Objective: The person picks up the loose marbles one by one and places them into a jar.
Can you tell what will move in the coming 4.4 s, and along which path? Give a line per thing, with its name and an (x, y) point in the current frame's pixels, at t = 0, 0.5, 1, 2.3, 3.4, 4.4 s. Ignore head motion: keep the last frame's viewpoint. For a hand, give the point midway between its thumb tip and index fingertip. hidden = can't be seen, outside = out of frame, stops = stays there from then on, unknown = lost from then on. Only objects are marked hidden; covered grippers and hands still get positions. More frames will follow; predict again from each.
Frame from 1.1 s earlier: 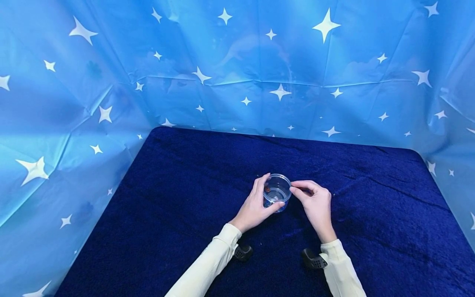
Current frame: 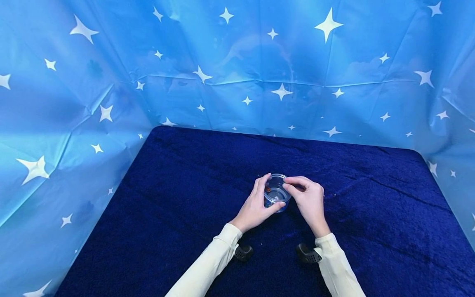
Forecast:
right hand: (267, 178) (267, 178) (267, 178) (266, 178) (267, 181) (278, 191)

